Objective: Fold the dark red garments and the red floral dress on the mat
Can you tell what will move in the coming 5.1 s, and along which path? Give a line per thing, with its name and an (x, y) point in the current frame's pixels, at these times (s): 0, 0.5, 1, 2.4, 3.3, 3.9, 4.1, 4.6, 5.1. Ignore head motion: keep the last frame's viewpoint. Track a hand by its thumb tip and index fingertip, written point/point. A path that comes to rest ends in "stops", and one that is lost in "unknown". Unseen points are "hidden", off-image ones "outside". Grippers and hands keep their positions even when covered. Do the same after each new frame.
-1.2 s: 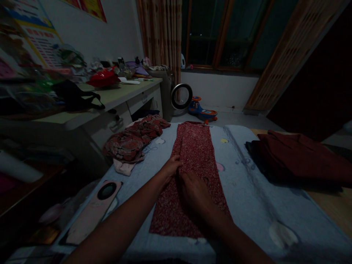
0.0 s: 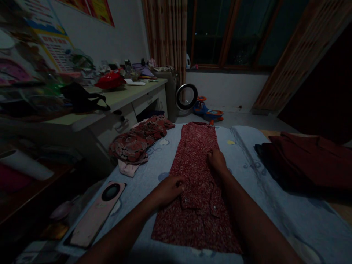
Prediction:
red floral dress: (197, 176) (198, 175) (198, 173) (199, 164) stops
left hand: (183, 188)/(189, 184) (180, 186)/(184, 189) (194, 178)/(195, 168) (199, 144)/(197, 140) (200, 145)/(198, 139) (206, 147)/(205, 142) stops
right hand: (210, 153)/(209, 153) (209, 153)/(209, 153) (201, 157)/(199, 150) (200, 149)/(200, 143) (202, 149)/(202, 142) (208, 148)/(207, 141) (208, 147)/(208, 141) (208, 141)/(205, 137) (204, 137)/(204, 133)

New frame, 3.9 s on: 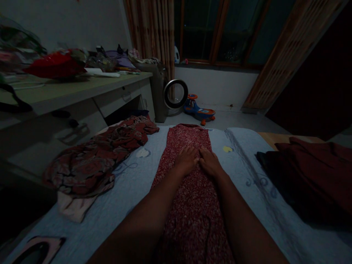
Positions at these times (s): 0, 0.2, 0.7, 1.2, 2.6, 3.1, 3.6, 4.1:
left hand: (198, 158)/(197, 151) (199, 159)/(197, 150) (199, 160)/(195, 150) (199, 160)/(196, 150) (199, 160)/(194, 150) (194, 155)/(194, 145) (186, 151)/(186, 145) (185, 142)/(183, 135)
right hand: (201, 159)/(199, 149) (201, 157)/(200, 148) (200, 149)/(197, 143) (195, 144)/(196, 138) (202, 136)/(199, 132) (198, 160)/(197, 152) (186, 165)/(187, 152) (185, 165)/(186, 154)

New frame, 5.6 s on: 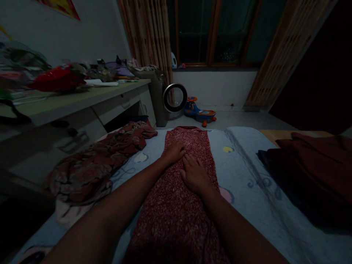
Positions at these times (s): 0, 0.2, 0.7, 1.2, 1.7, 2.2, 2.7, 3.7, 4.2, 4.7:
left hand: (184, 151)/(184, 151) (183, 149)/(185, 148) (184, 143)/(184, 137) (187, 150)/(185, 143) (183, 144)/(182, 137) (181, 146)/(180, 141) (178, 143)/(177, 137) (184, 155)/(187, 149) (181, 156)/(176, 148) (184, 162)/(188, 155)

